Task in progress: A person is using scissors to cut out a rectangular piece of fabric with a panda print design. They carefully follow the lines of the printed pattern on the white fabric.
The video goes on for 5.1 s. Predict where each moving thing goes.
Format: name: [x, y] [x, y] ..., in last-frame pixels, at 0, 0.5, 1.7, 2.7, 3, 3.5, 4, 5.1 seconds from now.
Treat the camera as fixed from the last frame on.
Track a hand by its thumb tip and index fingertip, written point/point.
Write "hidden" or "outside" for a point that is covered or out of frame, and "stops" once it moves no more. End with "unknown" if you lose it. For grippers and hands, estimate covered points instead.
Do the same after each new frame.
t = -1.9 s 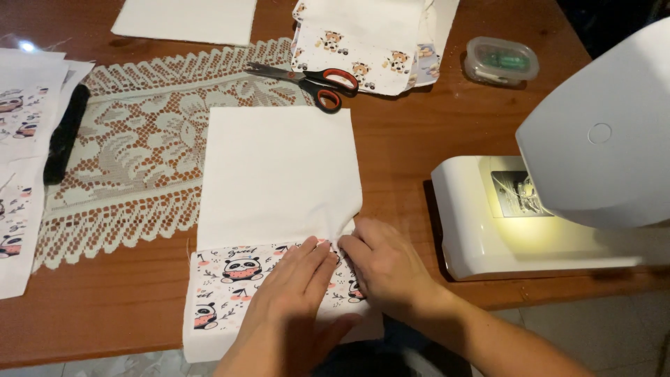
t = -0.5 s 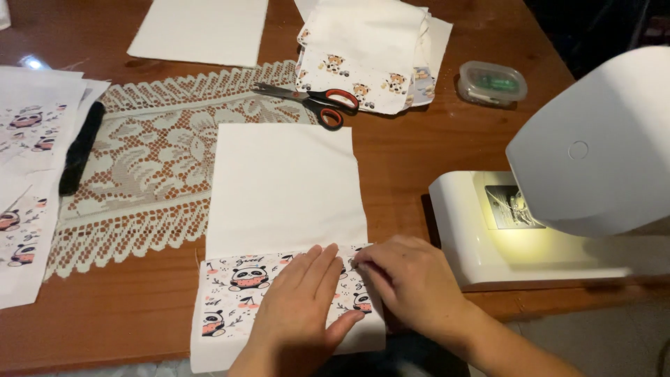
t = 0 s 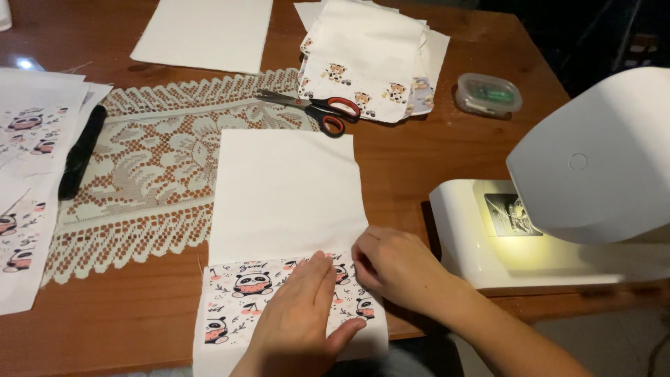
white cloth with panda print band: [290, 246] [295, 246] [280, 240] [270, 247] [285, 245] [294, 237] stops
left hand: [362, 325]/[332, 269] [356, 322]/[337, 273] [361, 316]/[326, 289] [345, 297]/[344, 283] [333, 329]/[292, 274] [282, 348]/[250, 311] [277, 356]/[250, 316] [291, 350]/[265, 310]
right hand: [358, 263]/[364, 263] [351, 264]/[357, 267] [301, 191]/[304, 197] [189, 87]/[189, 89] [255, 22]/[243, 25] [264, 288]/[253, 293] [268, 294]/[265, 293] [263, 295]/[251, 297]

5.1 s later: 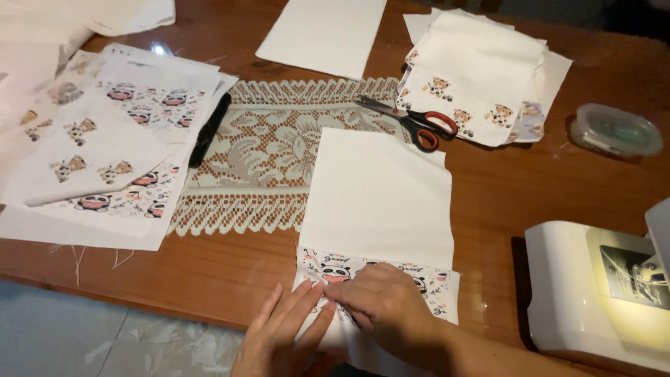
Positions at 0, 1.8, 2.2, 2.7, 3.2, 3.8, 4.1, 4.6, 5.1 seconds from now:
white cloth with panda print band: [377, 245] [371, 263] [350, 261] [349, 262] [346, 264] [345, 264] [344, 263] [333, 243] [333, 243]
left hand: [347, 353]/[332, 307] [399, 237]/[418, 202] [350, 179]/[349, 142] [290, 148]/[290, 139] [296, 155]/[321, 148] [287, 160]/[279, 162] [262, 158]/[267, 161] [314, 332]/[315, 330] [305, 354]/[306, 331]
right hand: [336, 292]/[325, 292] [331, 308]/[320, 296] [319, 324]/[317, 292] [309, 327]/[315, 297] [308, 327]/[312, 296] [305, 328]/[311, 298] [309, 320]/[312, 294] [317, 338]/[319, 327] [338, 365]/[330, 357]

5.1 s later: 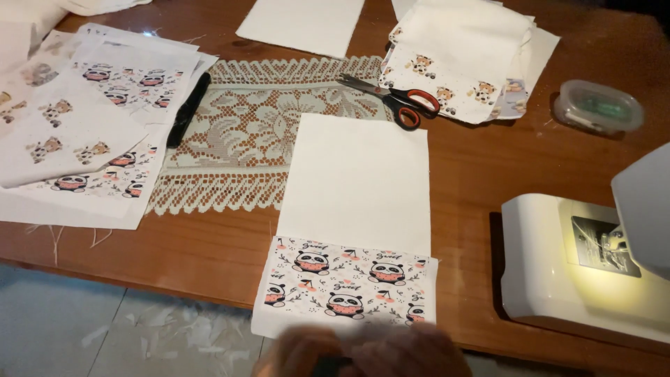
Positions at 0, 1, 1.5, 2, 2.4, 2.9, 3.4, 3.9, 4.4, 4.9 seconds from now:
white cloth with panda print band: [354, 225] [365, 225] [362, 225] [359, 227] [361, 227] [362, 224] [372, 230] [360, 231] [358, 242] [359, 243]
left hand: [330, 342]/[331, 320] [383, 370]/[374, 306] [388, 370]/[376, 308] [390, 372]/[380, 308] [387, 361]/[385, 309] [354, 327]/[346, 260] [312, 288]/[299, 234] [292, 306]/[278, 258] [263, 297]/[267, 285] [268, 291]/[264, 292]
right hand: [364, 353]/[354, 345] [400, 303]/[405, 306] [407, 305]/[402, 302] [399, 307]/[398, 302] [399, 299]/[390, 304] [398, 305]/[408, 260] [412, 311]/[430, 256] [427, 306]/[427, 279] [421, 292]/[423, 280] [435, 298]/[431, 295]

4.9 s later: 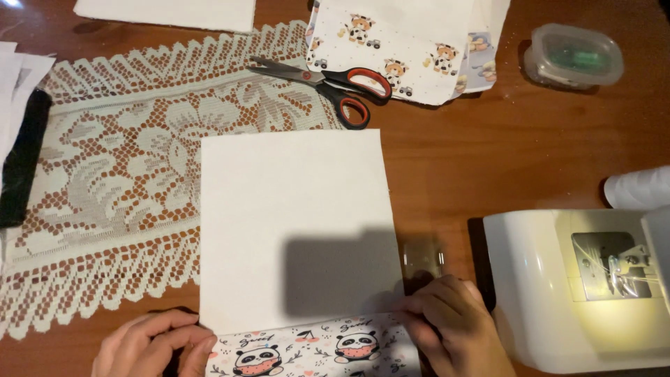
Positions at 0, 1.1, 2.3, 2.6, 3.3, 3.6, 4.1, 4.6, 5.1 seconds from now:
white cloth with panda print band: [301, 281] [300, 277] [297, 274] [298, 264] [274, 260] [260, 264] [272, 266] [267, 275] [262, 280]
left hand: [211, 338]/[209, 336] [211, 333]/[211, 336] [313, 346]/[318, 281] [312, 343]/[319, 268] [282, 340]/[258, 316] [309, 335]/[302, 318] [307, 325]/[293, 265] [313, 296]/[331, 252] [310, 223]/[324, 178]
right hand: [407, 318]/[402, 309] [379, 316]/[392, 316] [370, 295]/[353, 255] [381, 286]/[362, 254] [349, 301]/[344, 267] [360, 224]/[326, 195] [359, 234]/[337, 194] outside/[325, 325] [341, 368]/[326, 359]

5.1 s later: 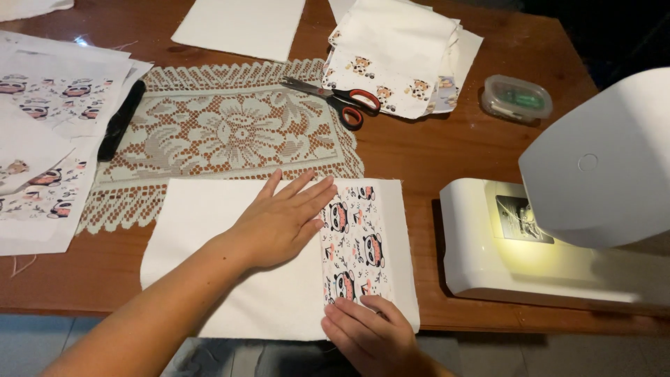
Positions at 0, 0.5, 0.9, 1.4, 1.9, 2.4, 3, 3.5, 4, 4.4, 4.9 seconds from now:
white cloth with panda print band: [281, 257] [283, 260] [280, 262] [281, 265] [279, 262] [280, 269] [278, 270] [283, 237] [288, 210] [289, 215] [281, 210]
left hand: [322, 220]/[336, 189] [325, 228]/[332, 188] [299, 327]/[299, 272] [298, 330]/[293, 277] [339, 315]/[340, 266] [340, 319]/[336, 264] [325, 318]/[330, 261] [257, 218]/[274, 184] [261, 223]/[262, 186] [225, 275]/[231, 233] [277, 269]/[267, 222]
right hand: [336, 331]/[325, 323] [354, 357]/[362, 318] [373, 354]/[380, 325] [381, 308]/[372, 290] [343, 293]/[344, 291] [341, 291]/[346, 288] [357, 262]/[349, 245] [324, 340]/[332, 305] [375, 296]/[368, 271] [366, 329]/[369, 302] [334, 262]/[332, 220]

